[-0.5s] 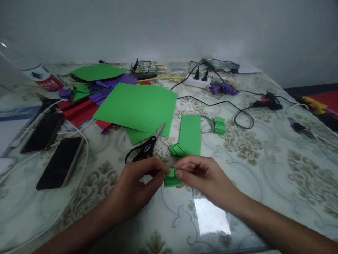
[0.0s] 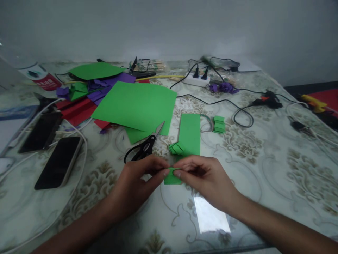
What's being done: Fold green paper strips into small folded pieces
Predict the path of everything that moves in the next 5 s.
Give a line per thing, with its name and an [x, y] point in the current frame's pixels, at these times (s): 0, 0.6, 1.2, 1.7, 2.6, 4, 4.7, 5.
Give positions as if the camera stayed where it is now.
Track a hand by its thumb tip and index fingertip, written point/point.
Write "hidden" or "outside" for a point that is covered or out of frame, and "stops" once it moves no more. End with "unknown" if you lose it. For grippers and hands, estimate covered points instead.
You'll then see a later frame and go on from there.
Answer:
small folded green paper piece: [172, 176] [173, 177] [173, 179] [171, 177] [169, 174] [173, 182] stops
left hand: [167, 171]/[169, 171] [166, 173]/[169, 174] [167, 174]/[169, 175] [164, 174]/[166, 175] [162, 170]/[164, 171] [161, 176]/[166, 181] [166, 175]/[169, 178] [165, 176]/[167, 180]
right hand: [173, 173]/[172, 169] [173, 173]/[173, 171] [171, 174]/[171, 173] [174, 170]/[177, 174] [180, 167]/[183, 169] [173, 179]/[174, 184] [171, 181]/[174, 182] [170, 181]/[174, 182]

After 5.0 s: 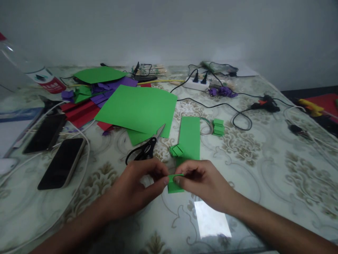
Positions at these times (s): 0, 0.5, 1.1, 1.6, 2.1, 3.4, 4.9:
small folded green paper piece: [175, 183] [175, 184] [172, 180] [170, 177] [169, 177] [175, 172] [170, 170]
left hand: [166, 177]/[168, 182] [155, 174]/[158, 180] [165, 174]/[164, 182] [163, 171]/[161, 179] [166, 170]/[163, 177] [169, 175]/[171, 169] [166, 172]/[172, 168]
right hand: [171, 181]/[175, 183] [174, 181]/[176, 186] [174, 175]/[174, 182] [178, 173]/[174, 171] [174, 181]/[173, 179] [175, 176]/[178, 172] [174, 176]/[171, 167]

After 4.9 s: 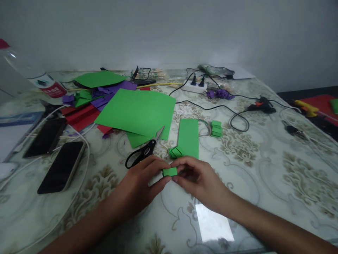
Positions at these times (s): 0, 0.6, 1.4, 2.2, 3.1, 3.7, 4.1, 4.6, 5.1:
left hand: [165, 174]/[172, 169] [165, 176]/[169, 170] [163, 174]/[166, 174] [163, 173]/[165, 171] [163, 174]/[169, 171] [169, 178]/[166, 175] [172, 178]/[168, 182] [169, 175]/[169, 183] [175, 178]/[171, 186]
right hand: [174, 177]/[170, 169] [172, 176]/[174, 160] [175, 178]/[172, 164] [173, 179]/[173, 158] [175, 176]/[173, 175] [173, 174]/[173, 175] [173, 175]/[172, 176] [173, 177]/[173, 176] [171, 180]/[176, 178]

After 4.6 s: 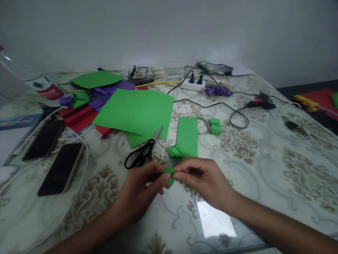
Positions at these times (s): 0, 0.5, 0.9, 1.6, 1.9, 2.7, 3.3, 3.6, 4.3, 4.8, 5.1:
small folded green paper piece: [170, 175] [171, 176] [171, 174] [171, 174] [171, 175] [173, 177] [171, 182] [172, 181] [172, 179] stops
left hand: [168, 175]/[168, 183] [174, 177]/[170, 185] [173, 181]/[164, 189] [171, 175]/[166, 182] [171, 178]/[167, 185] [165, 183]/[164, 188] [166, 184]/[167, 191] [167, 184]/[165, 191] [168, 178]/[164, 188] [166, 175]/[170, 179] [164, 175]/[167, 179]
right hand: [172, 176]/[172, 175] [169, 179]/[174, 177] [172, 172]/[177, 176] [173, 170]/[176, 181] [173, 171]/[176, 180] [174, 179]/[174, 181] stops

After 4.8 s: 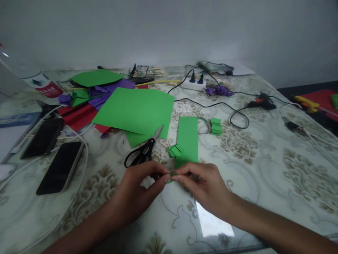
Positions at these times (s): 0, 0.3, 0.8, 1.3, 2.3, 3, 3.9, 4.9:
small folded green paper piece: [172, 176] [171, 177] [171, 176] [169, 172] [170, 170] [168, 171] [170, 172] [171, 175]
left hand: [167, 175]/[170, 179] [165, 175]/[167, 179] [163, 172]/[164, 178] [165, 173]/[166, 177] [162, 170]/[159, 177] [160, 171]/[157, 178] [160, 173]/[159, 180] [161, 177]/[160, 182]
right hand: [172, 174]/[173, 179] [172, 175]/[174, 182] [171, 173]/[175, 180] [172, 171]/[174, 179] [175, 173]/[180, 178] [207, 122]/[204, 126] [246, 107]/[252, 100] [227, 106]/[227, 102]

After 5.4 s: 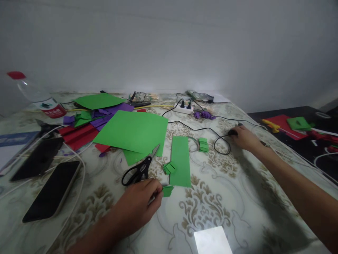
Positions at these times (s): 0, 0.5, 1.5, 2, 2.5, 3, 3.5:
small folded green paper piece: [167, 191] [168, 191] [168, 187] [167, 191] [167, 190] [163, 184] [162, 187]
black hot glue gun: [239, 130] [225, 134] stops
left hand: [158, 193]/[158, 199] [159, 193]/[158, 198] [162, 192]/[161, 198] [162, 196]/[161, 202] [161, 194]/[159, 199] [155, 187]/[156, 190] [155, 187]/[160, 185]
right hand: [227, 134]/[229, 129] [223, 141]/[216, 135] [167, 191]/[168, 182] [165, 199]/[170, 183] [167, 192]/[170, 183] [180, 173]/[174, 161] [177, 177]/[169, 163]

